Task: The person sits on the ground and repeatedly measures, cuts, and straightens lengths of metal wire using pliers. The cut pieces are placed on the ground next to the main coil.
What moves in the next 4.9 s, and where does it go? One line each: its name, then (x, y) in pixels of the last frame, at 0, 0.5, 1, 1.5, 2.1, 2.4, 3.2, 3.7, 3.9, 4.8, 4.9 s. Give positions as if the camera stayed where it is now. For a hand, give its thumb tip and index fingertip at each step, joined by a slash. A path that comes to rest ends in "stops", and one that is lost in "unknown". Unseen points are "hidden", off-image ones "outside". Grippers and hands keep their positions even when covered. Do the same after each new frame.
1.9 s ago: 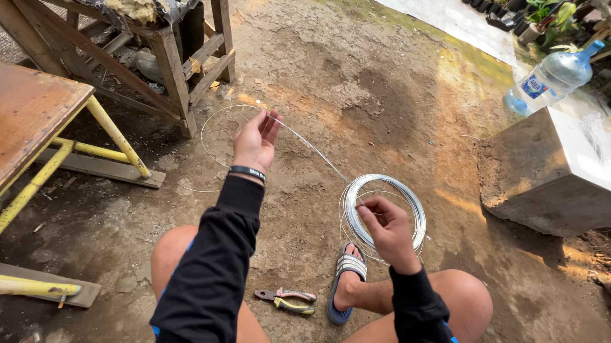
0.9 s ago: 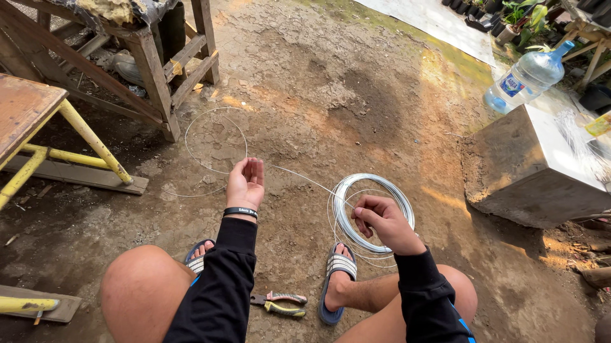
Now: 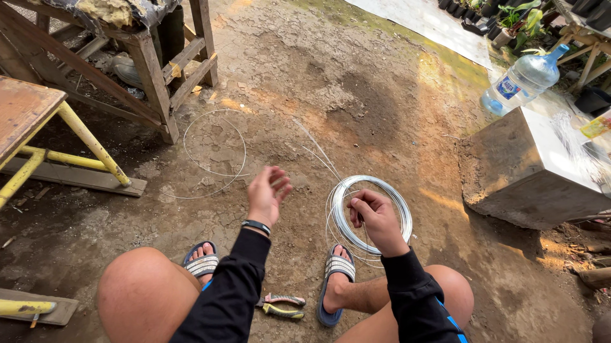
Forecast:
bunch of thin wire strands: (336, 174) (329, 178) (326, 171) (325, 165) (320, 175) (344, 178) (343, 173) (319, 177) (316, 174) (328, 185) (331, 183)
left hand: (267, 168)/(277, 171) (336, 194)/(338, 197) (329, 174)/(332, 179) (310, 112)/(311, 118) (299, 122)/(307, 131) (337, 178)/(337, 185) (341, 182)/(341, 184) (306, 133)/(309, 137) (295, 125)/(297, 129) (297, 133)/(305, 143) (312, 146)/(309, 148)
right hand: (354, 200)/(350, 207) (340, 203)/(334, 206) (332, 208)/(326, 211) (334, 210)/(326, 212) (328, 214)/(320, 218) (344, 203)/(334, 207) (339, 205)/(328, 206) (329, 218)/(319, 221) (328, 218)/(318, 220) (333, 217)/(322, 219) (336, 211)/(326, 213)

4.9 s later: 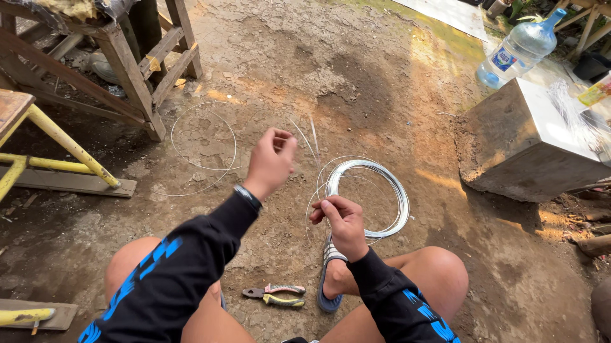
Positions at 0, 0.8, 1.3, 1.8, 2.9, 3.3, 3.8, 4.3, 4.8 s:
pliers with yellow and red handles: (276, 294) (276, 294) (276, 294) (276, 294) (269, 300) (269, 295) (320, 282) (319, 289) (320, 275)
bunch of thin wire strands: (318, 173) (310, 226) (304, 223) (309, 238) (289, 244) (294, 239) (301, 238) (308, 235) (309, 233)
left hand: (295, 137)/(292, 139) (308, 226)/(301, 224) (298, 221)/(292, 219) (307, 241)/(299, 242) (286, 240)/(279, 241) (292, 239)/(284, 242) (299, 236)/(294, 239) (305, 235)/(299, 238) (309, 231)/(303, 234)
right hand: (324, 203)/(314, 206) (313, 232)/(311, 243) (317, 233)/(317, 243) (313, 246)/(321, 256) (284, 311)/(278, 283) (283, 306)/(280, 287) (320, 293)/(316, 293) (315, 313)/(307, 284) (317, 295)/(306, 264)

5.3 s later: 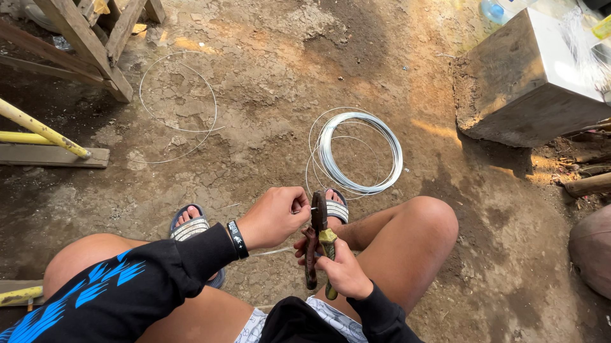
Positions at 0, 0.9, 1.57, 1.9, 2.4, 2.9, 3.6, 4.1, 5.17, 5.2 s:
bunch of thin wire strands: (307, 210) (303, 211) (300, 211) (300, 212) (302, 214) (301, 214) (288, 185) (268, 171) (240, 126) (237, 114)
left hand: (308, 209)/(301, 209) (306, 208)/(298, 210) (303, 208)/(296, 209) (303, 208)/(296, 209) (306, 212)/(298, 213) (306, 211)/(300, 212) (290, 184)/(284, 181) (275, 178)/(253, 176) (242, 129)/(233, 128) (238, 118)/(226, 118)
right hand: (317, 258)/(303, 237) (313, 259)/(300, 240) (315, 259)/(301, 238) (314, 255)/(305, 243) (301, 248)/(301, 251) (302, 250)/(303, 250) (305, 245)/(307, 249) (310, 241)/(310, 248) (310, 240)/(310, 243) (311, 240)/(310, 243)

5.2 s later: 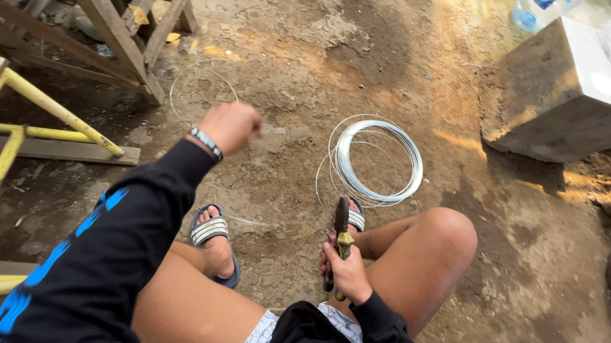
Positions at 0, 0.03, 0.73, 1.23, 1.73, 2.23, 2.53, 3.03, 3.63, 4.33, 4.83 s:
pliers with yellow and red handles: (340, 241) (339, 241) (329, 248) (319, 251) (300, 252) (286, 254) (287, 263) (277, 254) stops
bunch of thin wire strands: (262, 131) (259, 119) (218, 128) (245, 150) (298, 216) (293, 205) (285, 179) (292, 179) (326, 162) (295, 172) (299, 168)
curved length of thin wire: hidden hidden (139, 136) (158, 166) stops
left hand: (264, 133)/(254, 132) (260, 123)/(249, 122) (214, 135)/(205, 130) (255, 153)/(246, 169) (304, 229)/(295, 226) (289, 211)/(285, 211) (282, 174)/(273, 176) (292, 170)/(292, 164) (306, 212)/(304, 188) (294, 140)/(306, 146) (295, 132)/(306, 140)
right hand: (325, 244)/(324, 248) (325, 245)/(324, 248) (316, 254)/(319, 261) (308, 257)/(310, 263) (291, 263)/(290, 260) (286, 273)/(278, 261) (294, 280)/(302, 269) (302, 208)/(299, 206) (325, 155)/(320, 154) (299, 189)/(296, 178) (299, 191)/(293, 184)

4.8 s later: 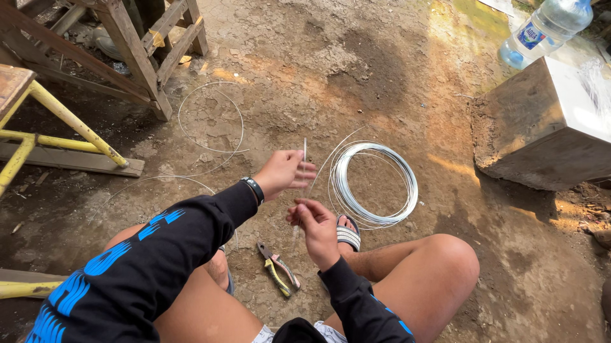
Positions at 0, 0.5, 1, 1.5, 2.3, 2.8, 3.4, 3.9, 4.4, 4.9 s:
bunch of thin wire strands: (302, 186) (336, 171) (340, 176) (337, 177) (341, 182) (328, 183) (338, 184) (327, 186) (335, 184) (325, 188)
left hand: (299, 152)/(309, 160) (317, 220)/(318, 205) (313, 229)/(312, 229) (316, 206)/(322, 203) (310, 223)/(314, 222) (315, 207)/(320, 206) (313, 224)/(316, 226) (316, 202)/(321, 205) (315, 221)/(320, 224) (315, 206)/(318, 212)
right hand: (301, 207)/(295, 201) (340, 178)/(335, 170) (353, 173)/(348, 165) (344, 179)/(338, 169) (352, 173)/(348, 166) (325, 186)/(322, 176) (350, 176)/(345, 167) (328, 187)/(324, 177) (340, 179)/(337, 170) (325, 187)/(322, 178)

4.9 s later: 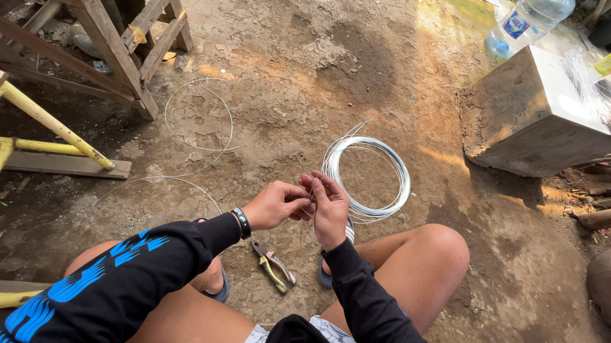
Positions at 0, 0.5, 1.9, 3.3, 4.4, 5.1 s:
bunch of thin wire strands: (316, 183) (325, 179) (320, 182) (305, 190) stops
left hand: (307, 201)/(311, 207) (307, 221)/(315, 220) (310, 219)/(311, 225) (307, 195)/(310, 201) (307, 195)/(310, 198) (305, 191)/(309, 193)
right hand: (317, 182)/(313, 173) (330, 174)/(326, 166) (325, 175)/(320, 166) (309, 221)/(308, 206) (311, 218)/(309, 204) (314, 216)/(307, 213)

